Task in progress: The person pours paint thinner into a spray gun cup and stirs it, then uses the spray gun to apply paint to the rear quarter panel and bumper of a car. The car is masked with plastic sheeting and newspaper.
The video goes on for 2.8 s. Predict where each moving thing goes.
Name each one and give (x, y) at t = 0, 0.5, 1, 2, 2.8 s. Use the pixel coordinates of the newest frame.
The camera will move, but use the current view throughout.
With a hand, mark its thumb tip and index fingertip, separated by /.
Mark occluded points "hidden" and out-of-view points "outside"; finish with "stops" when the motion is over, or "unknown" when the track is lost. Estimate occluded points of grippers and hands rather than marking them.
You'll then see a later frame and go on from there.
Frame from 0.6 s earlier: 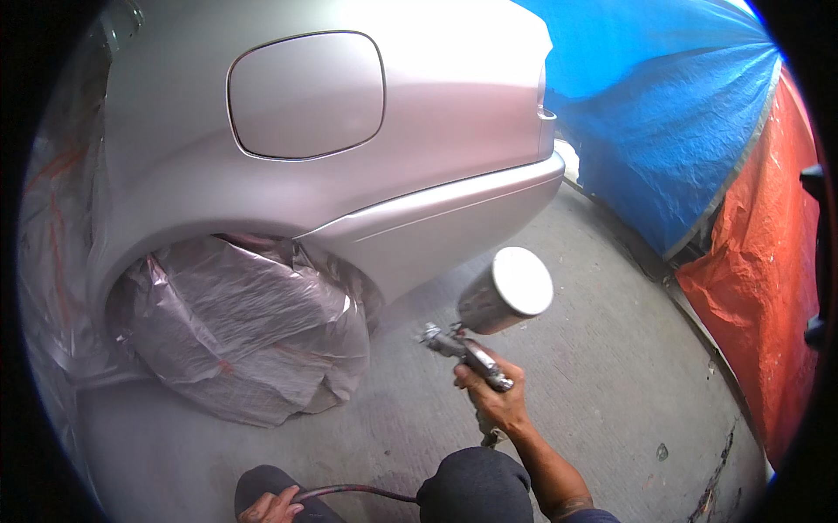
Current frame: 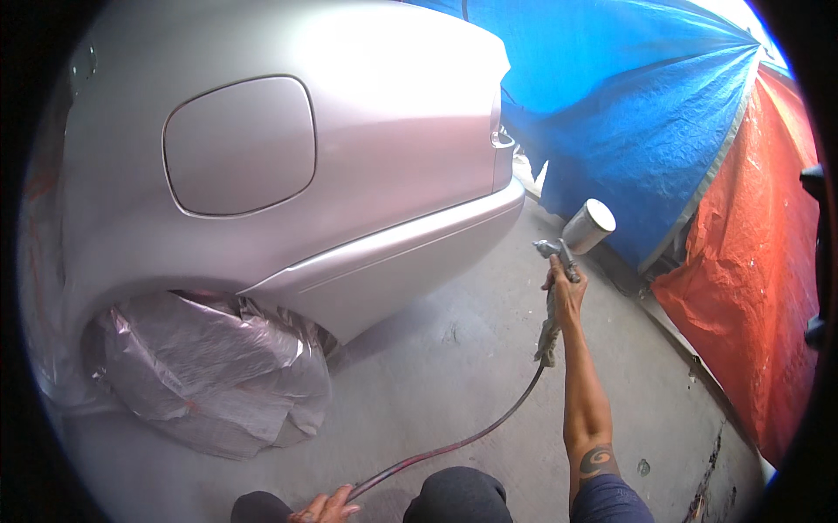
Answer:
spray gun with metal cup: (570, 248) (554, 249) (351, 331) (317, 456) (312, 428)
dark red air hose: (445, 450) (380, 488) outside (311, 515) hidden
left hand: (351, 510)/(348, 490) (307, 518)/(303, 499) outside (253, 514)/(256, 502) unknown
right hand: (551, 257)/(550, 271) (538, 265)/(538, 274) (345, 381)/(346, 350) (345, 471)/(338, 461) (333, 470)/(328, 460)

